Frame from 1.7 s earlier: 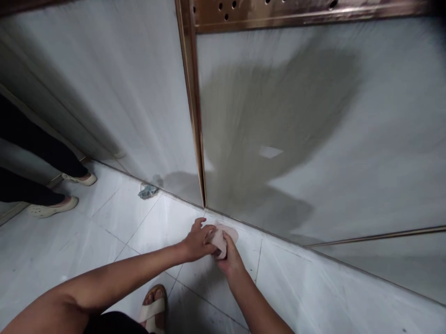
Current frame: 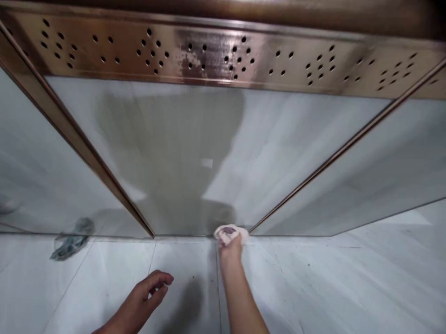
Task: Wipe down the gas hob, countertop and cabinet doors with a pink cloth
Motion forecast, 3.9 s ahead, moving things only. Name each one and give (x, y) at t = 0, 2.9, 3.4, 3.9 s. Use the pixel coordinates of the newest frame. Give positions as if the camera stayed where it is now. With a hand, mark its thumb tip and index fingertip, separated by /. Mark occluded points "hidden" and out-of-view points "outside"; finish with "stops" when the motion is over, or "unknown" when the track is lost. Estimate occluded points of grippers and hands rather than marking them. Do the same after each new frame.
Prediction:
pink cloth: (229, 234) hidden (232, 26) (338, 78)

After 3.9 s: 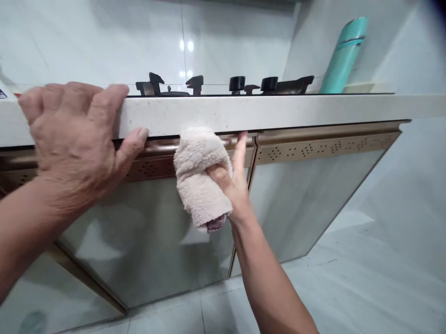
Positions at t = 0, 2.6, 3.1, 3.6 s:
pink cloth: (201, 178) (327, 149) (231, 158) outside
right hand: (203, 165)/(232, 132) (344, 141)/(345, 143) (221, 156)/(235, 155) (20, 218)/(30, 193)

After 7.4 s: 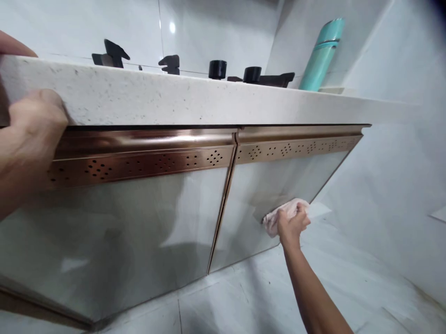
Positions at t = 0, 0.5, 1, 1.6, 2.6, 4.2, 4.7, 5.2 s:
pink cloth: (284, 214) (213, 162) (119, 270) hidden (98, 302) (152, 306) (200, 217) (185, 216)
right hand: (282, 210)/(299, 203) (204, 177)/(214, 153) (140, 275)/(120, 288) unknown

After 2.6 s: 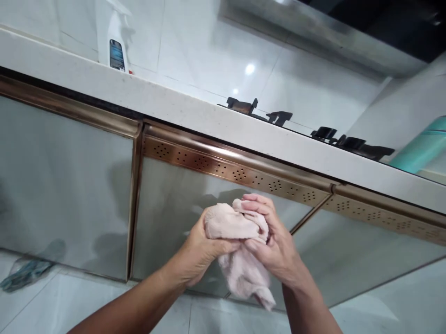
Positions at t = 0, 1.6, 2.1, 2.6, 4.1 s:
pink cloth: (240, 246) (251, 271) (305, 229) (283, 223) (208, 211)
left hand: (239, 243)/(226, 207) (232, 266)/(244, 257) (285, 231)/(290, 230) (274, 227)/(279, 226) (178, 205)/(208, 209)
right hand: (247, 237)/(248, 208) (301, 237)/(294, 244) (360, 206)/(361, 197) (314, 202)/(314, 187) (227, 183)/(226, 170)

